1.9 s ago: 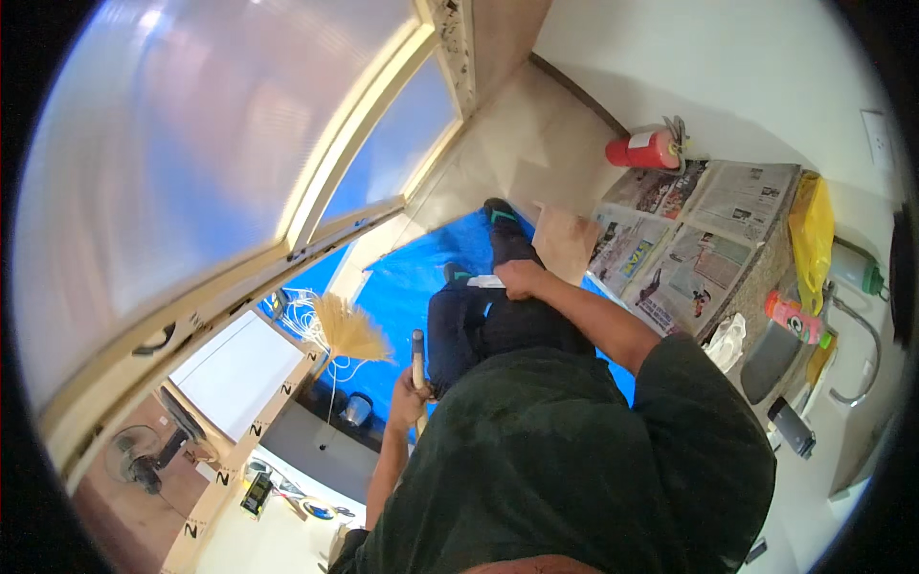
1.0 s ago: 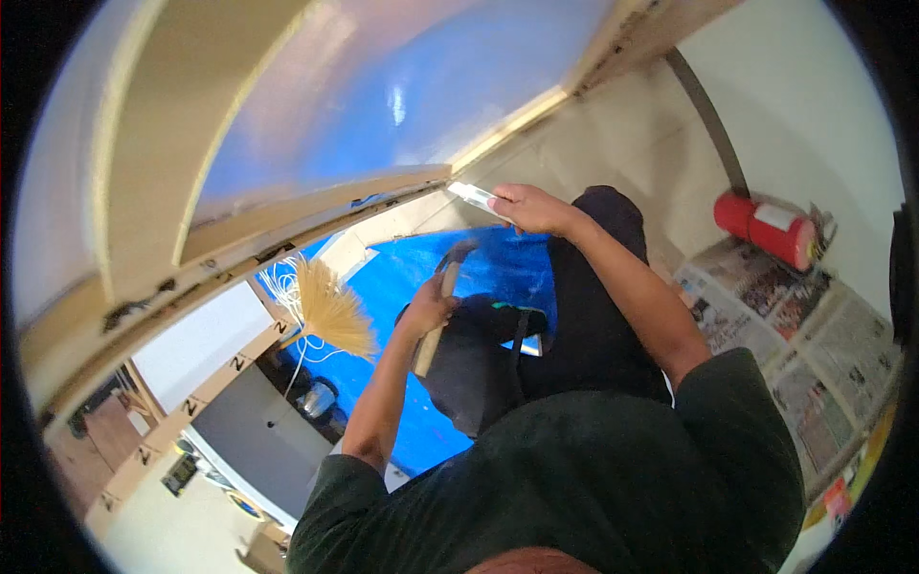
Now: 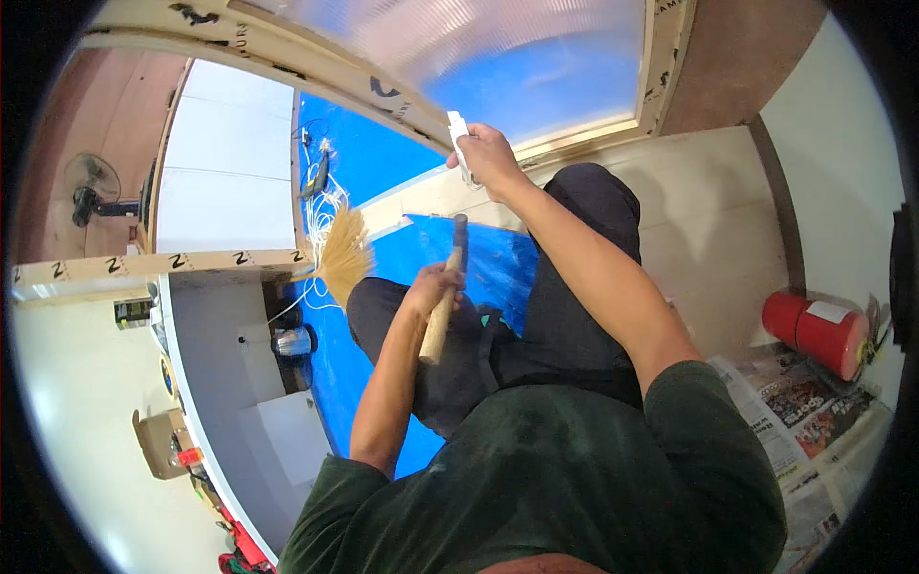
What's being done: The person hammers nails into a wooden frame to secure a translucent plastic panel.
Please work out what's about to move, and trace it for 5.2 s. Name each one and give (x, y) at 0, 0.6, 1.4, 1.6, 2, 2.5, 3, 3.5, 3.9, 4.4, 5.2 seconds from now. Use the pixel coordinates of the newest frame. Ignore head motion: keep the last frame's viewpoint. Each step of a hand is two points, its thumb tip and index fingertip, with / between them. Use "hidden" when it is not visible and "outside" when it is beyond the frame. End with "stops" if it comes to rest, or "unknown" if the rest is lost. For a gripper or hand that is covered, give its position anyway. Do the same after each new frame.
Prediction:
claw hammer with wooden handle: (448, 284) (460, 274) (469, 300) (471, 300) (471, 300) (465, 305) (453, 310) (405, 306) (298, 265) (272, 216) (344, 70)
flat silver metal hand tool: (464, 149) (466, 129) (430, 136) (426, 134) (427, 135) (422, 134) (419, 126) (416, 128) (412, 127) (407, 127) (395, 130)
left hand: (461, 275)/(463, 274) (472, 266)/(476, 265) (488, 286)/(489, 280) (488, 288)/(493, 278) (491, 288)/(490, 287) (486, 293)/(488, 286) (474, 294)/(475, 290) (423, 303)/(420, 286) (318, 292)/(310, 246) (288, 236)/(284, 189) (339, 90)/(344, 55)
right hand: (461, 140)/(456, 135) (460, 119)/(453, 118) (425, 129)/(419, 128) (422, 127)/(417, 127) (423, 127)/(417, 129) (418, 126)/(414, 125) (408, 125)/(403, 133) (405, 126)/(401, 136) (404, 129)/(399, 140) (402, 129)/(402, 141) (395, 130)/(396, 138)

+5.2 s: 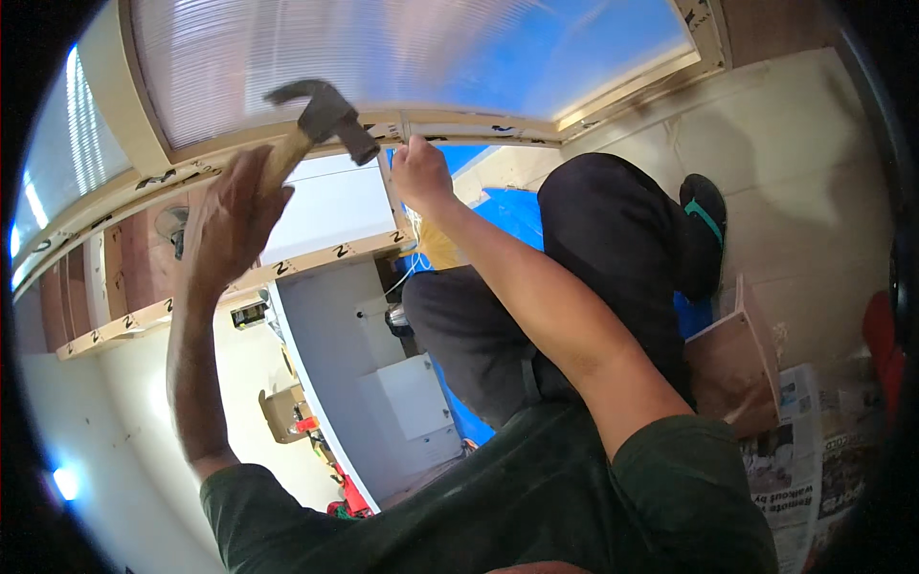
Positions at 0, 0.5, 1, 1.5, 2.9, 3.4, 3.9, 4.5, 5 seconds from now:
claw hammer with wooden handle: (279, 164) (363, 86) (369, 106) (365, 94) (362, 108) (353, 116) (358, 115) (346, 114) (395, 283)
left hand: (282, 184)/(272, 150) (339, 108)/(389, 60) (359, 107)/(404, 77) (354, 98)/(417, 59) (350, 110)/(406, 72) (347, 115)/(400, 76) (355, 118)/(405, 77) (345, 136)/(366, 81) (398, 254)/(401, 256)

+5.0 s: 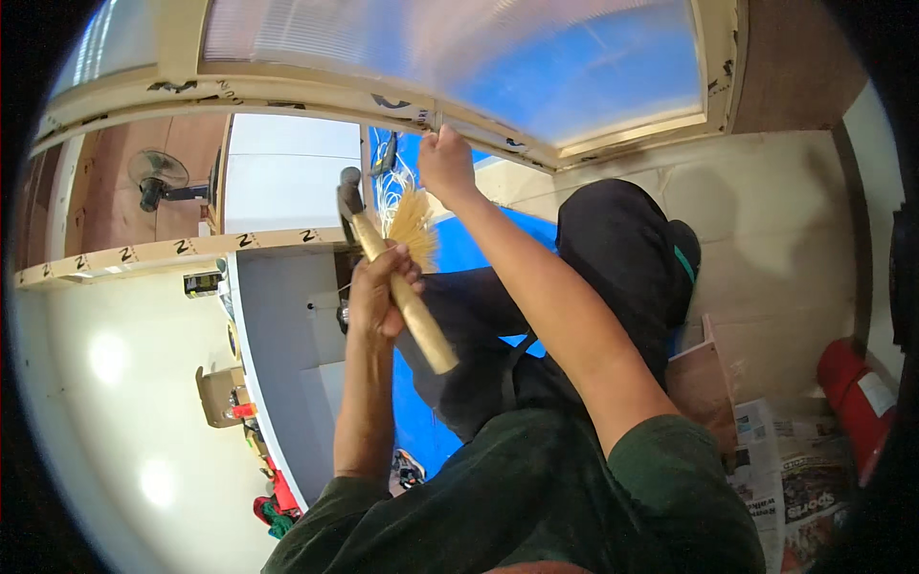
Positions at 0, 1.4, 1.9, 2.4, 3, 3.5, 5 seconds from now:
claw hammer with wooden handle: (389, 273) (450, 220) (364, 190) (391, 102) (423, 70) (403, 85) (412, 81)
left hand: (399, 243)/(400, 247) (436, 186)/(444, 186) (383, 192)/(370, 158) (413, 105)/(445, 78) (432, 92)/(452, 74) (425, 94)/(442, 82) (426, 86)/(451, 73)

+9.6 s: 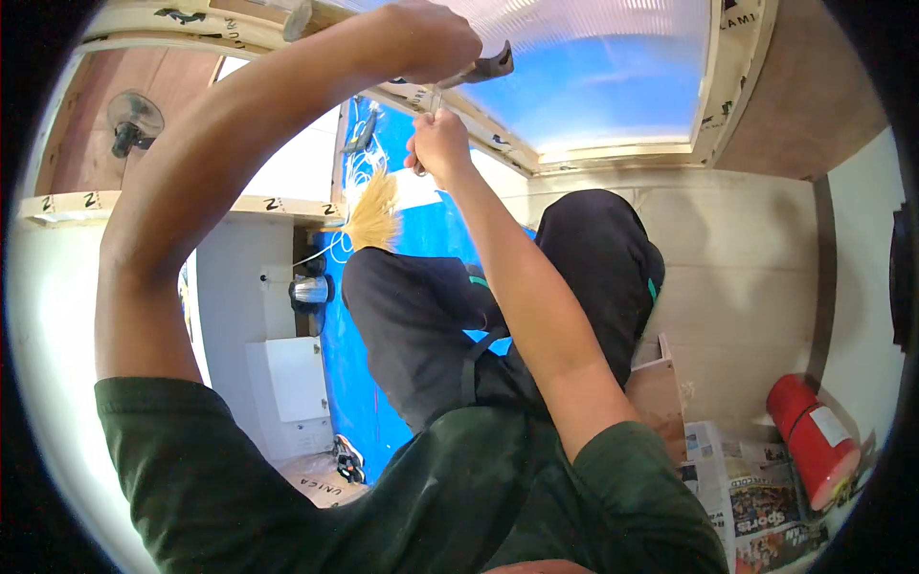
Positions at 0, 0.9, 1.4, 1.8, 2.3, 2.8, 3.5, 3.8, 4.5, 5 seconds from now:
claw hammer with wooden handle: (414, 50) (417, 53) (418, 57) (422, 50) (384, 82) (347, 268) (365, 266) (353, 261) (388, 75) (423, 55)
flat silver metal hand tool: (428, 123) (431, 122) (431, 123) (432, 123) (438, 121) (457, 122) (471, 119) (453, 126) (433, 122) (435, 124)
left hand: (428, 65)/(448, 59) (431, 65)/(442, 61) (433, 71)/(447, 63) (438, 69)/(448, 64) (368, 107)/(394, 61) (336, 251)/(346, 230) (354, 251)/(367, 228) (351, 251)/(354, 223) (406, 78)/(445, 59) (437, 76)/(450, 66)
right hand: (418, 116)/(417, 125) (420, 118)/(417, 127) (419, 117)/(418, 125) (422, 116)/(419, 124) (424, 116)/(419, 129) (445, 113)/(442, 115) (457, 108)/(454, 111) (441, 113)/(437, 117) (422, 117)/(420, 125) (424, 116)/(420, 122)

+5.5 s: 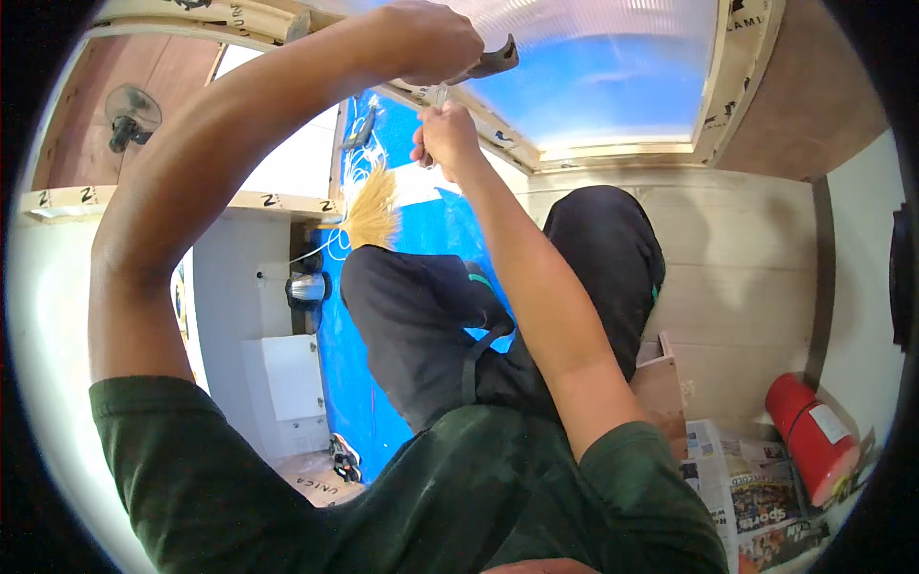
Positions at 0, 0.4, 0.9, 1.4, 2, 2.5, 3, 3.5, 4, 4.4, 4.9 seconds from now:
claw hammer with wooden handle: (419, 50) (416, 51) (418, 53) (424, 53) (422, 59) (430, 55) (431, 56) (417, 57) (299, 215) (353, 286) hidden
flat silver metal hand tool: (435, 119) (435, 117) (437, 118) (437, 117) (437, 120) (436, 118) (435, 118) (433, 120) (464, 114) (527, 174) (587, 221)
left hand: (438, 66)/(462, 56) (430, 63)/(464, 54) (429, 66)/(464, 54) (431, 64)/(463, 54) (439, 67)/(470, 58) (440, 69)/(475, 58) (444, 69)/(482, 57) (442, 66)/(468, 57) (288, 246)/(302, 189) (360, 276)/(358, 262) (444, 309)/(445, 304)
right hand: (426, 112)/(422, 118) (425, 111)/(424, 117) (425, 110)/(423, 116) (425, 111)/(422, 116) (428, 112)/(424, 118) (425, 109)/(422, 116) (427, 112)/(424, 119) (428, 111)/(423, 118) (449, 106)/(446, 110) (512, 170)/(517, 175) (578, 221)/(580, 222)

